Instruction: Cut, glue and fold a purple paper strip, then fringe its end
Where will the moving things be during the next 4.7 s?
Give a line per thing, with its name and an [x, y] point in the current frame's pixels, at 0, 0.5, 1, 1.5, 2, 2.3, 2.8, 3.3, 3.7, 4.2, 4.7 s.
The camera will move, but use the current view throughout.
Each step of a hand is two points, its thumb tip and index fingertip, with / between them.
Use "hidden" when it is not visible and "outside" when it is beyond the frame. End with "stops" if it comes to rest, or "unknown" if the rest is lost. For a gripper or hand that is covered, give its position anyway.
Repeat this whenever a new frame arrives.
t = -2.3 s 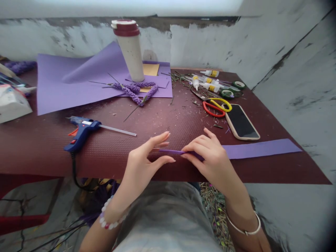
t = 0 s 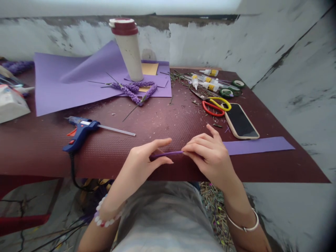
long purple paper strip: [230, 148] [231, 149] [236, 148] [229, 150] [232, 154] [228, 154] [230, 154] [227, 156] [229, 155] [231, 154] [231, 153]
left hand: [171, 157]/[172, 143] [171, 157]/[174, 147] [172, 160]/[171, 141] [171, 151]/[172, 151] [172, 153]/[171, 143] [176, 151]/[174, 154] [172, 151]/[170, 155] [173, 152]/[173, 156] [170, 151]/[171, 155] [173, 152]/[173, 156] [175, 151]/[177, 154]
right hand: [186, 147]/[184, 154] [185, 147]/[185, 155] [189, 146]/[189, 151] [188, 151]/[184, 152] [188, 149]/[182, 151] [185, 152]/[180, 153] [183, 150]/[182, 154] [180, 152]/[180, 158] [182, 153]/[181, 155] [184, 152]/[182, 153] [184, 148]/[183, 153]

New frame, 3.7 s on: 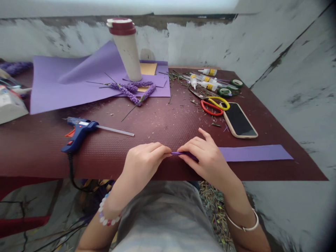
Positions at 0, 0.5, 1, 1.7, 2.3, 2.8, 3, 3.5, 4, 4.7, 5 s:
long purple paper strip: [227, 154] [229, 153] [229, 152] [226, 145] [228, 148] [228, 148] [229, 148] [233, 147] [235, 148] [232, 154] [229, 152]
left hand: [169, 151]/[169, 155] [171, 151]/[172, 155] [173, 150]/[175, 154] [171, 149]/[172, 151] [172, 148]/[172, 151] [177, 150]/[178, 153] [176, 150]/[179, 153] [173, 148]/[173, 149] [172, 149]/[173, 151] [166, 152]/[168, 139] [161, 152]/[169, 149]
right hand: [181, 152]/[179, 155] [182, 151]/[180, 152] [183, 147]/[182, 153] [186, 149]/[182, 147] [185, 146]/[185, 149] [184, 148]/[183, 154] [186, 147]/[182, 154] [188, 145]/[186, 151] [187, 147]/[183, 149] [187, 146]/[181, 147] [182, 147]/[180, 151]

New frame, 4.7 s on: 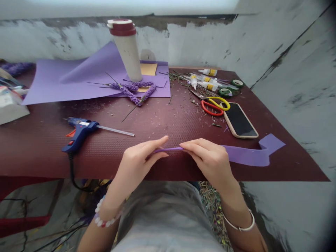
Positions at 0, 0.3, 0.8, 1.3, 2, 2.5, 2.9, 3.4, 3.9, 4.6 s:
long purple paper strip: [232, 154] [229, 152] [232, 152] [227, 152] [227, 151] [228, 149] [232, 149] [228, 151] stops
left hand: [166, 152]/[168, 139] [161, 152]/[170, 150] [162, 153]/[170, 148] [170, 156]/[173, 155] [163, 152]/[173, 148] [160, 152]/[171, 145] [152, 147]/[163, 145] [164, 147]/[169, 151] [172, 150]/[176, 151] [172, 148]/[173, 153]
right hand: [187, 146]/[181, 147] [182, 147]/[180, 152] [182, 149]/[182, 152] [179, 150]/[178, 154] [179, 150]/[177, 147] [177, 148]/[174, 150] [186, 146]/[181, 146] [182, 148]/[179, 146] [179, 148]/[179, 153] [183, 148]/[181, 151]

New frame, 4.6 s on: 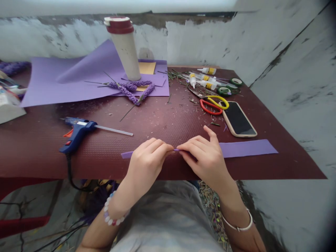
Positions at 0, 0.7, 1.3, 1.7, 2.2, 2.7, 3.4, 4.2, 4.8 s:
long purple paper strip: [225, 150] [225, 149] [191, 147] [188, 147] [187, 149] stops
right hand: [181, 147]/[180, 150] [182, 149]/[180, 153] [202, 146]/[210, 137] [194, 154]/[208, 142] [198, 151]/[213, 153] [201, 149]/[211, 153] [192, 155]/[206, 155] [201, 155]/[205, 158] [199, 160]/[199, 162]

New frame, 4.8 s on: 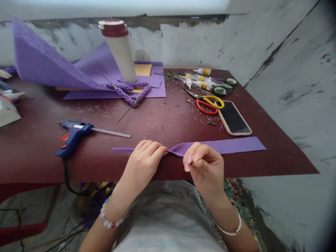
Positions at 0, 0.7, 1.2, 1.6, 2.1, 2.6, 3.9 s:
long purple paper strip: [181, 149] [177, 153] [171, 153] [174, 149] [173, 152] [175, 153] [176, 151]
left hand: [166, 151]/[167, 153] [164, 155]/[168, 154] [166, 152]/[169, 154] [160, 147]/[164, 150] [169, 151]/[169, 154] stops
right hand: [193, 159]/[194, 161] [173, 151]/[173, 154] [173, 150]/[172, 157] [176, 148]/[175, 151] [177, 150]/[176, 154] [174, 151]/[175, 153] [181, 152]/[173, 149]

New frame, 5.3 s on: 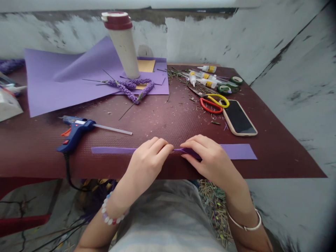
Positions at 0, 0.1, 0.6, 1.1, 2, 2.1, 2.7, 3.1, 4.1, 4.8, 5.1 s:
long purple paper strip: [177, 150] [178, 150] [178, 152] [178, 150] [179, 151] [178, 151] [180, 151] [180, 151] [181, 151] [180, 151] [170, 149]
left hand: [169, 148]/[173, 152] [169, 148]/[172, 152] [175, 152]/[176, 154] [171, 149]/[171, 153] [173, 150]/[173, 154] [172, 149]/[172, 153] [174, 146]/[176, 154] [172, 149]/[176, 154] [177, 150]/[177, 152] [175, 150]/[177, 152] [160, 150]/[161, 142]
right hand: [185, 151]/[182, 149] [185, 153]/[182, 150] [183, 151]/[178, 153] [187, 148]/[186, 152] [186, 151]/[185, 153] [186, 151]/[184, 153] [185, 152]/[183, 152] [188, 149]/[185, 152] [188, 148]/[187, 152] [187, 149]/[184, 151] [196, 147]/[194, 148]

